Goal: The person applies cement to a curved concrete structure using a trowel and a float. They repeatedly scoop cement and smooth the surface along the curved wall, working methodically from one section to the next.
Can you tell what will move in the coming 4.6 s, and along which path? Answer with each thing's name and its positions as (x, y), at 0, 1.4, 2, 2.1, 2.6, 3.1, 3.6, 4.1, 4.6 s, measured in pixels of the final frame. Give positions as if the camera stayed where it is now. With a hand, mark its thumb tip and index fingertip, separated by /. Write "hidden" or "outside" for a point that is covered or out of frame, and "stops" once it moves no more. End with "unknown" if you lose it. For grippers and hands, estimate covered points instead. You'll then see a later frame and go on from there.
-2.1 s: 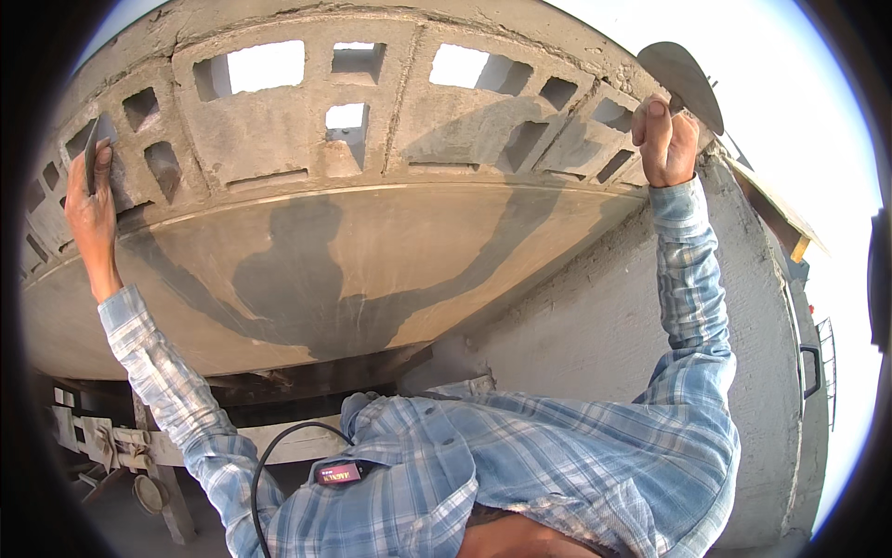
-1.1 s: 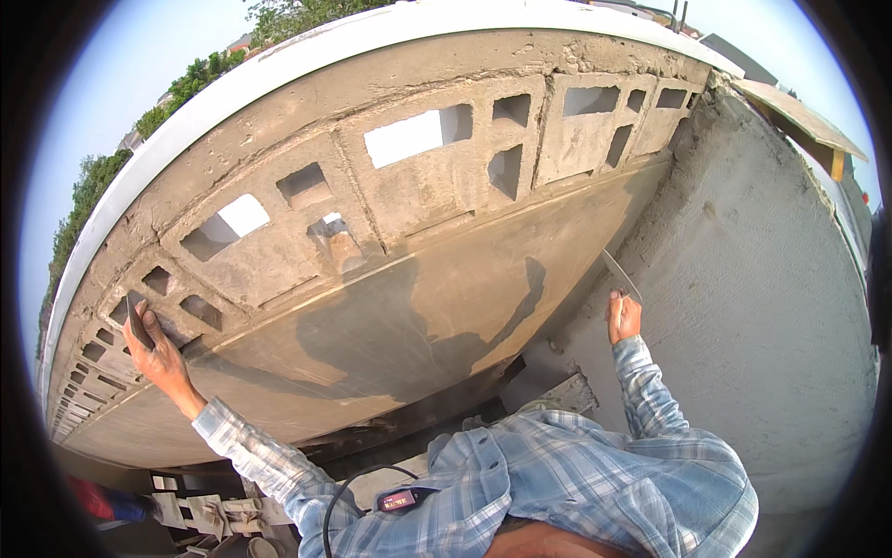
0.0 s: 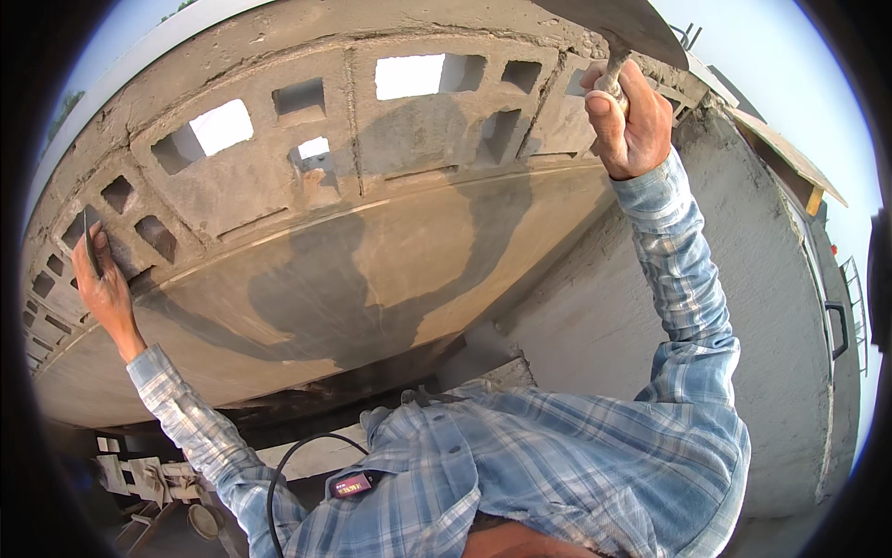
pointed steel trowel with wooden handle: (616, 31) (518, 36) (399, 55) (437, 54) (575, 67) (566, 337) (480, 470) (454, 436) (643, 213)
flat rectangular metal smoothing plate: (92, 243) (94, 240) (95, 244) (92, 244) (92, 243) (93, 253) (96, 240) (90, 229) (113, 225)
left hand: (101, 234)/(95, 223) (103, 234)/(98, 223) (104, 232)/(97, 224) (103, 235)/(97, 226) (103, 234)/(98, 226) (103, 238)/(97, 229) (97, 239)/(94, 218) (94, 236)/(96, 206) (114, 240)/(110, 205)
right hand: (573, 97)/(596, 91) (537, 100)/(565, 93) (452, 91)/(483, 78) (488, 92)/(516, 81) (592, 100)/(606, 97) (541, 356)/(544, 363) (474, 481)/(475, 485) (440, 461)/(454, 463) (571, 217)/(565, 186)

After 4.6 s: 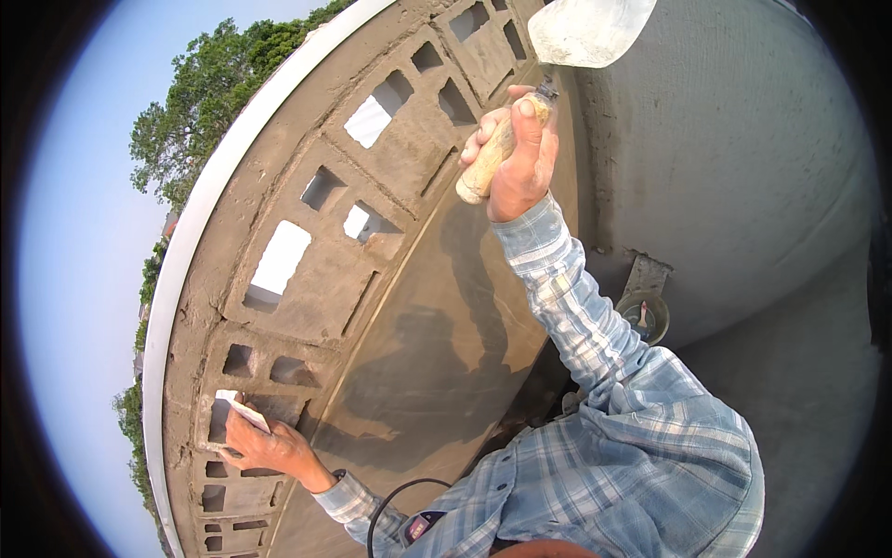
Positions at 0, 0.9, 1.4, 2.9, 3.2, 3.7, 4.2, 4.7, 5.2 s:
pointed steel trowel with wooden handle: (560, 53) (416, 38) (435, 32) (475, 12) (436, 21) (433, 20) (424, 27) stops
right hand: (527, 98)/(509, 90) (398, 78)/(391, 90) (411, 70)/(400, 79) (442, 47)/(430, 55) (438, 39)/(429, 50) (448, 38)/(434, 51) (436, 47)/(421, 61) (440, 47)/(425, 63) (425, 60)/(418, 74)

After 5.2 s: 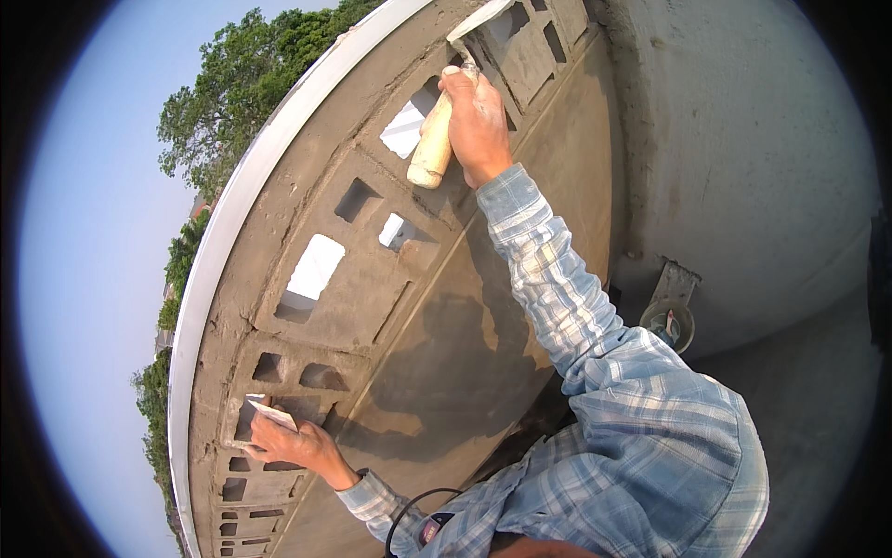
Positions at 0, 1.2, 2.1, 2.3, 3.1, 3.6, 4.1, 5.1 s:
pointed steel trowel with wooden handle: (464, 35) (515, 21) (533, 28) (505, 18) (506, 28) (480, 36) (453, 48) (442, 55)
right hand: (464, 67)/(457, 80) (491, 56)/(469, 70) (467, 64)/(451, 84) (479, 55)/(459, 77) (473, 64)/(454, 85) (463, 75)/(445, 101) (445, 84)/(430, 110) (437, 89)/(426, 116)

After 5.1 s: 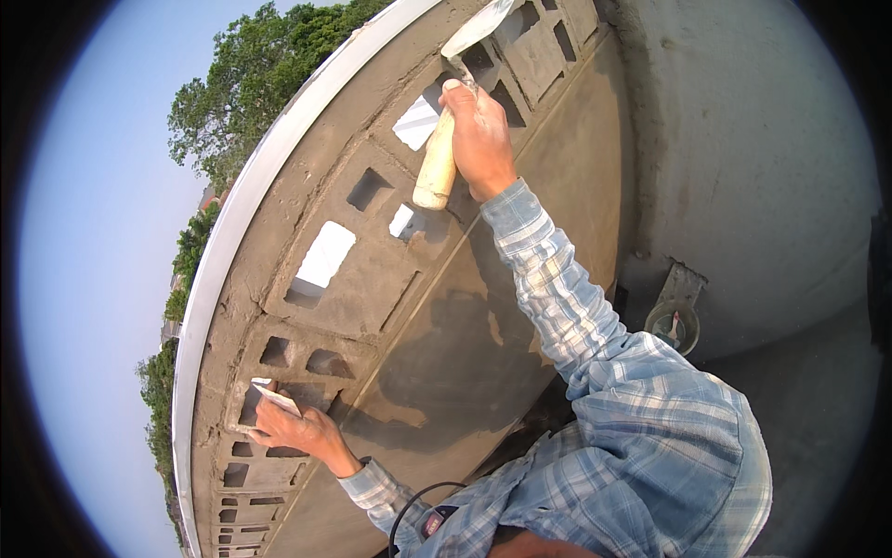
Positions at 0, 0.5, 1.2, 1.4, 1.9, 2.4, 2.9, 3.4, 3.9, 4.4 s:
pointed steel trowel with wooden handle: (459, 49) (485, 35) (436, 87) (612, 125) (633, 354) (451, 314) (423, 307) (419, 304) (439, 297) (457, 300)
flat rectangular metal smoothing plate: (279, 400) (276, 406) (278, 398) (285, 391) (284, 388) (290, 385) (297, 391) stops
left hand: (293, 413)/(269, 384) (286, 414)/(269, 391) (297, 415)/(268, 393) (305, 407)/(275, 384) (298, 409)/(271, 387) (293, 422)/(271, 379) (291, 416)/(272, 380) (294, 421)/(269, 384) (280, 395)/(269, 390) (278, 389)/(267, 384)
right hand: (453, 81)/(441, 108) (477, 61)/(466, 79) (439, 126)/(426, 144) (578, 151)/(552, 155) (635, 384)/(643, 379) (463, 356)/(464, 348) (432, 346)/(440, 335) (434, 341)/(441, 329) (438, 340)/(444, 332) (433, 352)/(440, 338)

